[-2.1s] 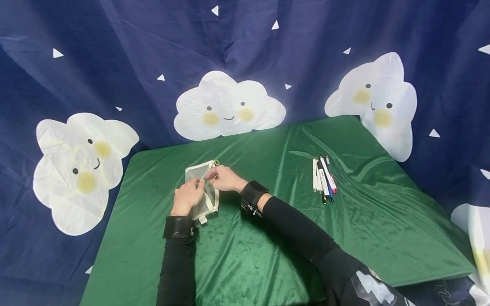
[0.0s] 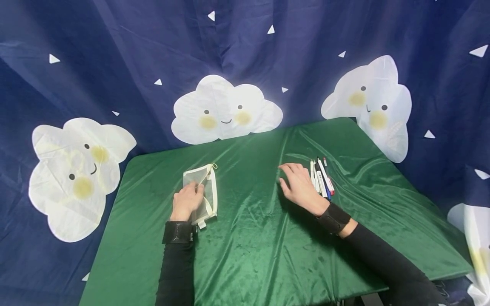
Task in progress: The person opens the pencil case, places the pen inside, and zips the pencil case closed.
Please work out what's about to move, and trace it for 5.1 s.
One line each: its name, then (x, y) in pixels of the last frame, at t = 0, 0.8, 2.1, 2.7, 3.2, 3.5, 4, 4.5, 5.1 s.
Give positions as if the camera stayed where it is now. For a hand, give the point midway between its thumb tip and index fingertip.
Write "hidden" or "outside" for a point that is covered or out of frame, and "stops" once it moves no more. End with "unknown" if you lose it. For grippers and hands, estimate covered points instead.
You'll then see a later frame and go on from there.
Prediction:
white marker with black cap: (320, 180) hidden (316, 173) (312, 163) (307, 159) (300, 159) (289, 155) (271, 155) (254, 161)
right hand: (280, 173) (310, 168) (319, 171) (312, 154) (303, 143) (298, 143) (286, 140) (268, 141) (254, 147)

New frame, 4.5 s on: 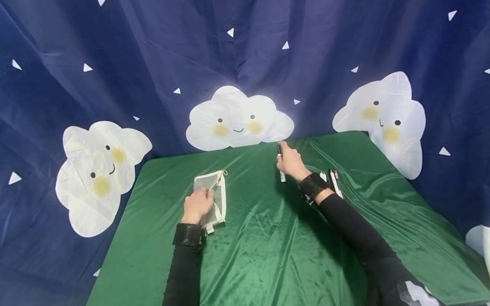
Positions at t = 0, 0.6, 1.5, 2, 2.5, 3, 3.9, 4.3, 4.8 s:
white marker with black cap: (281, 163) (264, 169) (240, 183) (229, 188) (222, 190) (216, 193) hidden hidden hidden
right hand: (279, 149) (264, 155) (243, 169) (232, 175) (223, 183) (216, 189) (212, 203) (213, 208) (209, 213)

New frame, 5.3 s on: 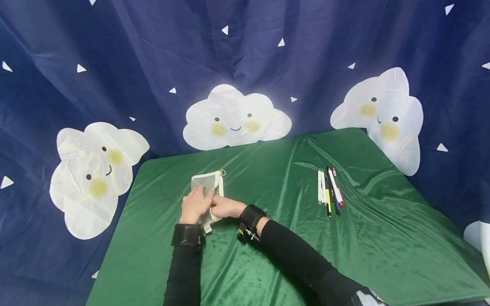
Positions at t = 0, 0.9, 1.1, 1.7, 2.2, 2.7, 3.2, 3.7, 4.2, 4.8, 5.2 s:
white pen with gray cap: (335, 184) (335, 184) (335, 184) (335, 184) (334, 184) (334, 184) (336, 170) (324, 159) (306, 154) (271, 156) (259, 160)
right hand: (207, 213) (226, 196) (249, 182) (306, 163) (326, 175) (331, 179) (335, 162) (325, 146) (307, 140) (277, 143) (264, 149)

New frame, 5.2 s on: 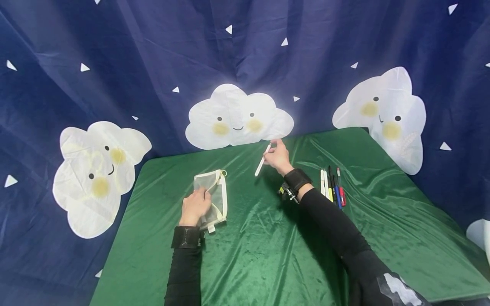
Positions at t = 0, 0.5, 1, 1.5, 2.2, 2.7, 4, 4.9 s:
white pen with gray cap: (263, 159) (244, 170) (233, 181) (224, 190) (218, 195) (215, 196) hidden hidden
right hand: (267, 148) (247, 159) (236, 170) (225, 180) (217, 190) (214, 194) (214, 207) (206, 205)

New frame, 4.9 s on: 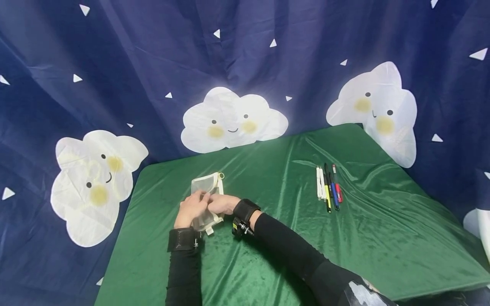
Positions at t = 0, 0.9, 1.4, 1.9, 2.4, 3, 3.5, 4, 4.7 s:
slim white pen: (318, 182) (318, 182) (318, 182) (318, 182) (318, 182) (318, 182) (317, 181) (315, 181) (321, 166)
right hand: (203, 208) (208, 211) (212, 197) (244, 173) (283, 166) (314, 180) (319, 190) (321, 190) (326, 176)

